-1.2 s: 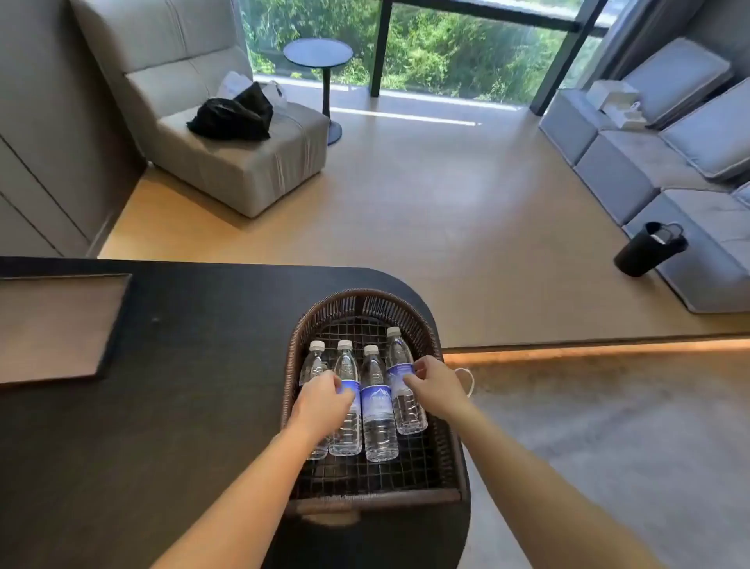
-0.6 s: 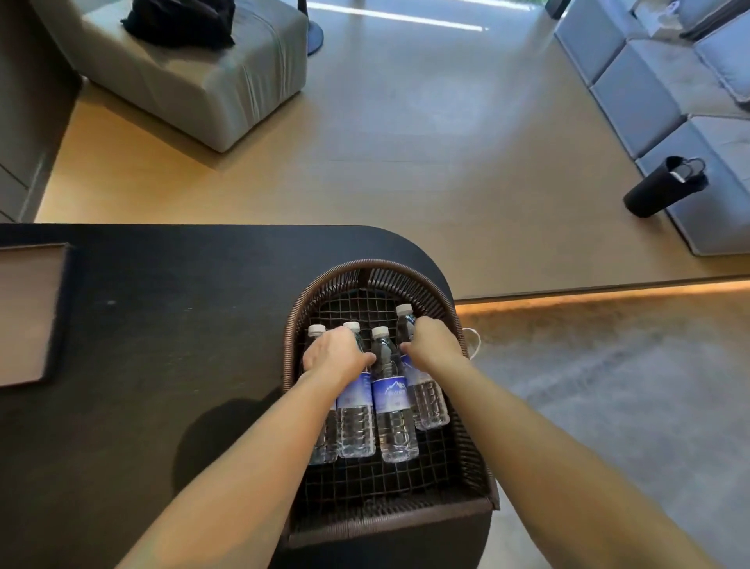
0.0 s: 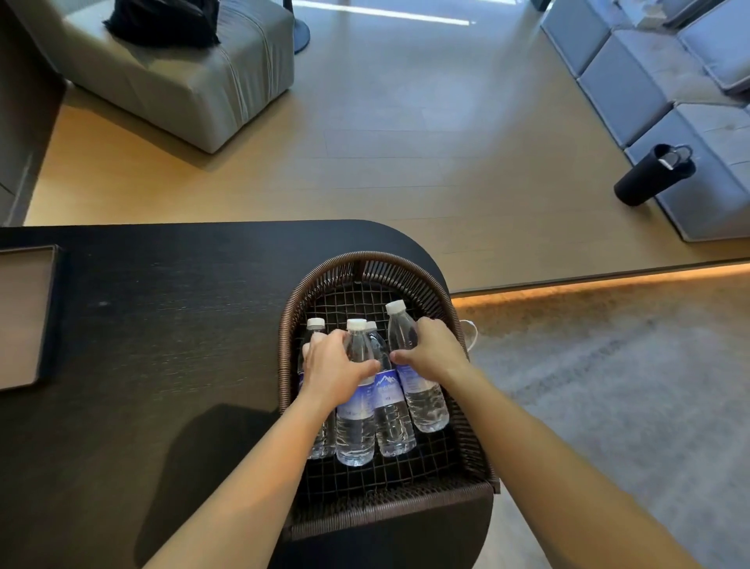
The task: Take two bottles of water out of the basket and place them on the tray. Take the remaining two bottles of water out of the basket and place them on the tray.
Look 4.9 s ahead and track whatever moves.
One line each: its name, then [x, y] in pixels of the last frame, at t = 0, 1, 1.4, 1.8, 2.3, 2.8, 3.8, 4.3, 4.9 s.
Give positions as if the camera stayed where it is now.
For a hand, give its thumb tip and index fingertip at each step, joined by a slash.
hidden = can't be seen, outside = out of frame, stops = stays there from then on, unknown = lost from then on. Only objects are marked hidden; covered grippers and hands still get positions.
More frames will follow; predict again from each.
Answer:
clear water bottle with blue label: [356, 395] [238, 567] outside outside outside outside outside stops
clear water bottle with blue label: [416, 368] outside outside outside outside outside outside stops
left hand: [380, 363]/[353, 350] outside/[218, 566] outside outside outside outside outside [10, 553]/[21, 512] [312, 456]/[300, 447]
right hand: [389, 356]/[412, 341] outside outside outside outside outside outside [115, 538]/[165, 489] [379, 465]/[393, 463]

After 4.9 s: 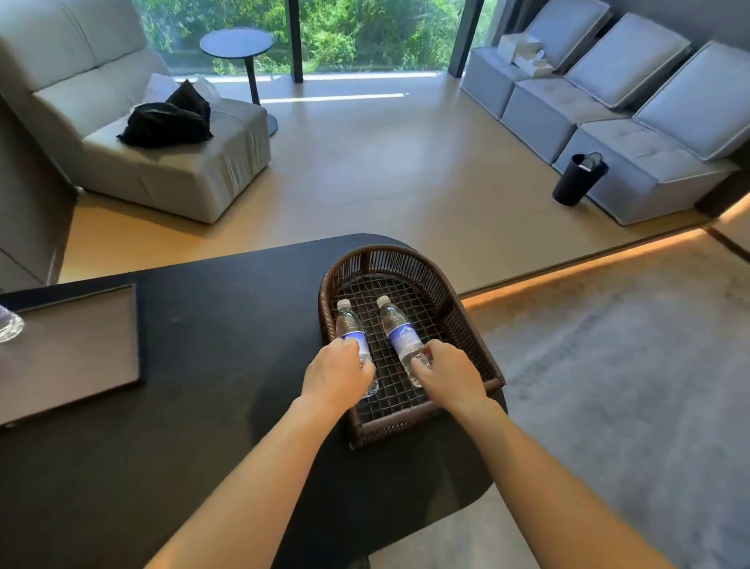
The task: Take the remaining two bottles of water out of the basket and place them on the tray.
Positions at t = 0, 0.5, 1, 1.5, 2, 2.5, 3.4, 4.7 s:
clear water bottle with blue label: [354, 344] [358, 346] [373, 348] [383, 345] [372, 350] [211, 456] outside outside
clear water bottle with blue label: [403, 339] [406, 341] [415, 341] [429, 342] [436, 348] [327, 416] outside outside
left hand: [367, 357]/[356, 358] [372, 326]/[345, 312] [386, 320]/[360, 322] [399, 336]/[382, 314] [390, 353]/[359, 313] [238, 455]/[189, 405] outside outside
right hand: [413, 358]/[422, 359] [387, 320]/[404, 317] [402, 322]/[414, 321] [419, 336]/[430, 318] [423, 355]/[446, 317] [304, 437]/[331, 378] outside outside

